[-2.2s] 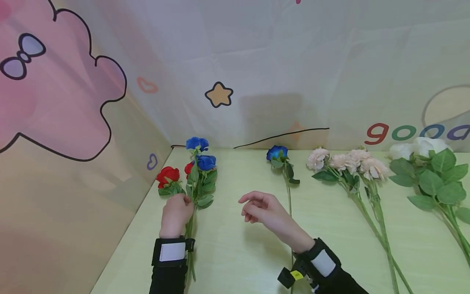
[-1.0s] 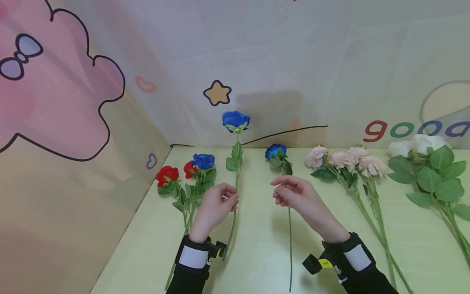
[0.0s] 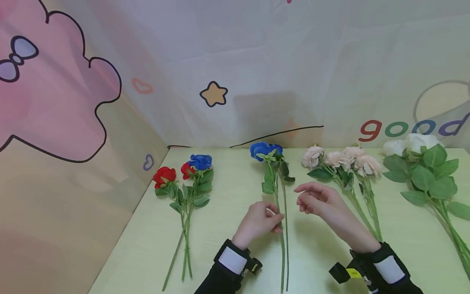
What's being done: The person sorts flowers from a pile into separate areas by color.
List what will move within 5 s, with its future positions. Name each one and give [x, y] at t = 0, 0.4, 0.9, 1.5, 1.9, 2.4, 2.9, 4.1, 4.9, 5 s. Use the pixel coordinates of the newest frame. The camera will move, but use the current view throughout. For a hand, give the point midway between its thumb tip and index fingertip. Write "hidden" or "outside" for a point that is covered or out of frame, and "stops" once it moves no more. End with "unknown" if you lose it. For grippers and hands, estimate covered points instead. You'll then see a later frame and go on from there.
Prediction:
blue rose: [275, 194] [275, 197] [272, 200] [272, 204] [273, 200] [260, 190] [273, 194] stops
left hand: [282, 212] [282, 216] [279, 216] [277, 227] [275, 222] [266, 208] [278, 209] [281, 218] [275, 209] [273, 205]
right hand: [297, 190] [297, 190] [296, 191] [296, 192] [292, 199] [283, 217] [280, 225] [281, 213] [284, 207] [284, 203]

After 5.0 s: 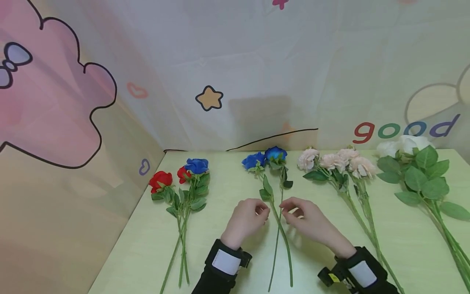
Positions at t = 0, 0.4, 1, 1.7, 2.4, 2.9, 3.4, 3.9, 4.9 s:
leafy blue rose: [189, 202] [189, 202] [189, 202] [189, 202] [190, 202] [189, 199] [191, 194] [203, 191] [269, 185]
left hand: [270, 208] [257, 207] [218, 210] [188, 219] [190, 228] [191, 222] [195, 216] [209, 212] [274, 208]
right hand: [281, 206] [280, 199] [259, 196] [236, 204] [230, 211] [231, 212] [238, 210] [254, 203] [298, 193]

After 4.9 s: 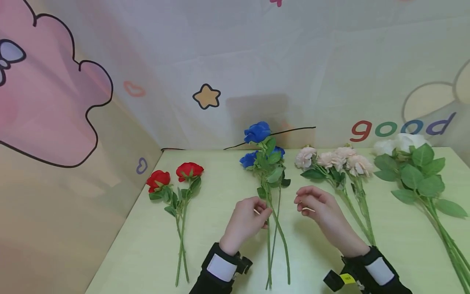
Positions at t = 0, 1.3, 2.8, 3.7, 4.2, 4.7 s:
leafy blue rose: [267, 184] [276, 196] stops
left hand: [272, 207] [278, 224] [279, 224] [264, 207] [230, 199] [190, 210]
right hand: [296, 192] [299, 190] [300, 190] [293, 192] [272, 183] [239, 191]

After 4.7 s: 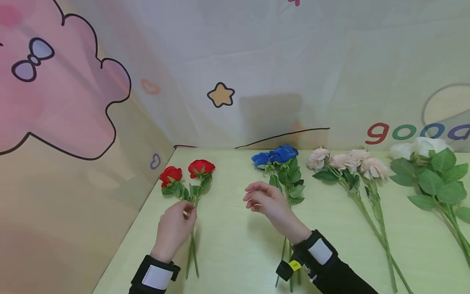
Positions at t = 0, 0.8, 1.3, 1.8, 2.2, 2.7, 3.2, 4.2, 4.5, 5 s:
red rose: [197, 200] [197, 200] [197, 201] [198, 202] [199, 202] [205, 193] [220, 183] [223, 195] stops
left hand: [201, 206] [200, 223] [199, 221] [203, 219] [205, 221] [212, 212] [225, 202] [225, 209] [224, 203] [223, 209]
right hand: [250, 190] [237, 202] [237, 203] [240, 204] [242, 206] [255, 201] [276, 199] [284, 199] stops

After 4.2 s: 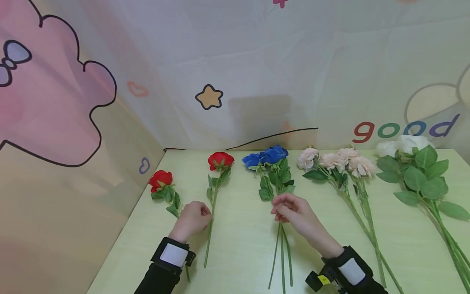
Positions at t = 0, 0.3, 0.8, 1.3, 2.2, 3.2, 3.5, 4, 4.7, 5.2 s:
left hand: [217, 212] [216, 206] [215, 212] [213, 214] [200, 202] [183, 215] [186, 219] [185, 222] [182, 229] [182, 228]
right hand: [275, 200] [275, 200] [276, 201] [274, 205] [271, 205] [231, 211] [229, 215] [228, 216] [229, 216] [237, 213]

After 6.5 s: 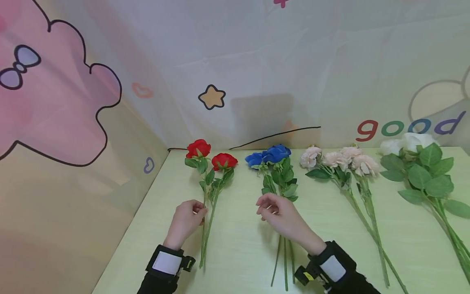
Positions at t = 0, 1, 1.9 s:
red rose: [205, 188] [209, 200] [209, 199]
left hand: [212, 205] [215, 216] [214, 216]
right hand: [261, 204] [272, 203] [285, 203]

